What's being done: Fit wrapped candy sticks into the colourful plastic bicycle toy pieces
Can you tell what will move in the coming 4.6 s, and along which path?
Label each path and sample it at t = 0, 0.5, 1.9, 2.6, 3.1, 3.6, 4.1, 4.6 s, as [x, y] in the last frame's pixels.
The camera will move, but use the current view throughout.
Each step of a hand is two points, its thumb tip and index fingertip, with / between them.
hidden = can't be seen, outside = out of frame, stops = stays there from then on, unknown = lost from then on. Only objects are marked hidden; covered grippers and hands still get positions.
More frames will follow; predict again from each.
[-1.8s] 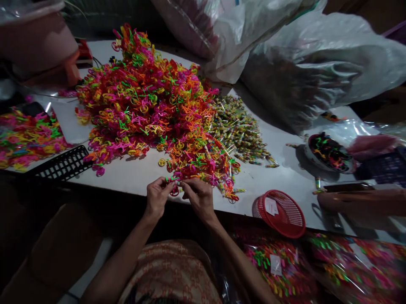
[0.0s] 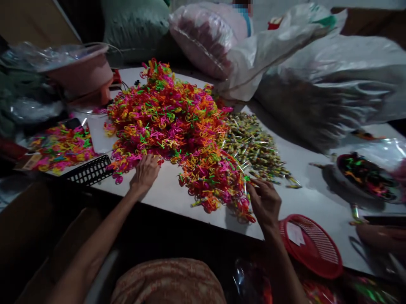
red toy bicycle with yellow wheels: hidden [159, 164] [183, 193] [183, 197] [187, 203] [186, 202] [186, 203] [185, 190]
wrapped candy stick: hidden hidden [189, 188] [191, 193] [190, 198] [192, 197] [191, 198] [189, 192]
left hand: [155, 164]/[158, 160] [160, 163]/[159, 166] [184, 190]/[186, 187] [184, 190]/[177, 187] [186, 195]/[178, 191] [186, 194]/[180, 190] [188, 196]/[179, 192] [185, 187]/[179, 181]
right hand: [247, 181]/[246, 178] [261, 176]/[258, 177] [192, 188]/[188, 189] [195, 191]/[193, 192] [193, 195]/[191, 196] [195, 195]/[193, 194] [195, 197]/[193, 196] [193, 189]/[190, 189]

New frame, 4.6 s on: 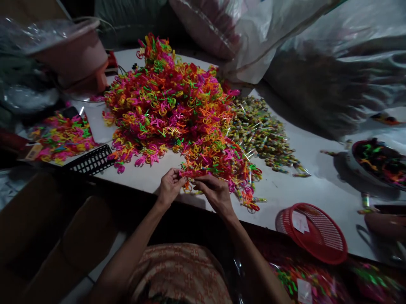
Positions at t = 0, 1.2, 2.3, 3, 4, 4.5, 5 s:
pink toy bicycle: hidden [151, 144] [186, 186] [187, 189] hidden hidden hidden
pink toy bicycle with yellow wheels: hidden [164, 166] [164, 166] [164, 166] [162, 162] [151, 170] [162, 172]
wrapped candy stick: hidden hidden [284, 188] [284, 188] [276, 182] hidden hidden
left hand: [189, 176]/[183, 170] [154, 140]/[154, 142] [189, 183]/[185, 183] [190, 186]/[186, 185] [160, 166]/[161, 163] [153, 163]/[149, 165] [143, 150]/[145, 147]
right hand: [197, 179]/[194, 178] [276, 161]/[274, 162] [195, 179]/[193, 183] [196, 187]/[195, 184] [266, 179]/[264, 174] [276, 175]/[279, 180] unknown

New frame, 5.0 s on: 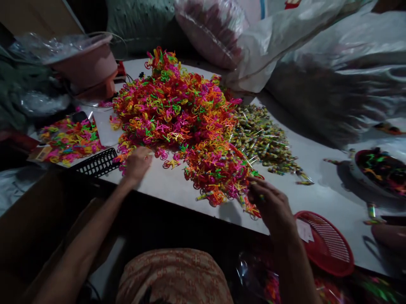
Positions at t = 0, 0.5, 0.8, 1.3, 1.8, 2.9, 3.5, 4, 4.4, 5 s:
pink toy bicycle with yellow wheels: [166, 176] [177, 178] [185, 189] [188, 190] [185, 190] hidden hidden hidden hidden hidden
orange toy bicycle with pink wheels: hidden hidden hidden hidden hidden [151, 164] [182, 187] [190, 190] [187, 192] [180, 180]
left hand: [147, 154]/[149, 151] [180, 176]/[179, 175] [187, 187]/[186, 186] [189, 189]/[190, 187] [186, 189]/[186, 188] [151, 171]/[148, 172] [185, 184]/[181, 182] [192, 186]/[189, 183] [191, 188]/[187, 187] [181, 157]/[185, 151]

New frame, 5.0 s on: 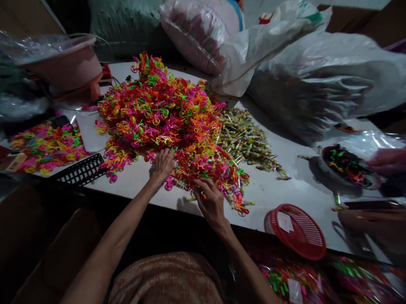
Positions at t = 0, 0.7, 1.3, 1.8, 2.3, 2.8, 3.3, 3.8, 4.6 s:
green toy bicycle with yellow wheels: hidden [170, 174] [186, 188] [186, 192] [186, 182] hidden hidden hidden hidden
wrapped candy stick: hidden hidden [201, 186] [192, 189] hidden hidden hidden hidden hidden
yellow and pink toy bicycle: hidden hidden hidden hidden hidden [147, 163] [156, 175] [168, 177] [174, 183]
left hand: [171, 159]/[174, 154] [170, 175]/[166, 171] [189, 186]/[185, 182] [189, 190]/[187, 185] [167, 170]/[168, 166] [147, 166]/[147, 164] [161, 170]/[161, 166] [173, 178]/[171, 175] [175, 188]/[175, 181]
right hand: [196, 186]/[190, 179] [255, 166]/[251, 164] [203, 186]/[203, 185] [193, 185]/[193, 191] [185, 177]/[184, 173] [242, 170]/[239, 167] [238, 158]/[240, 164] unknown

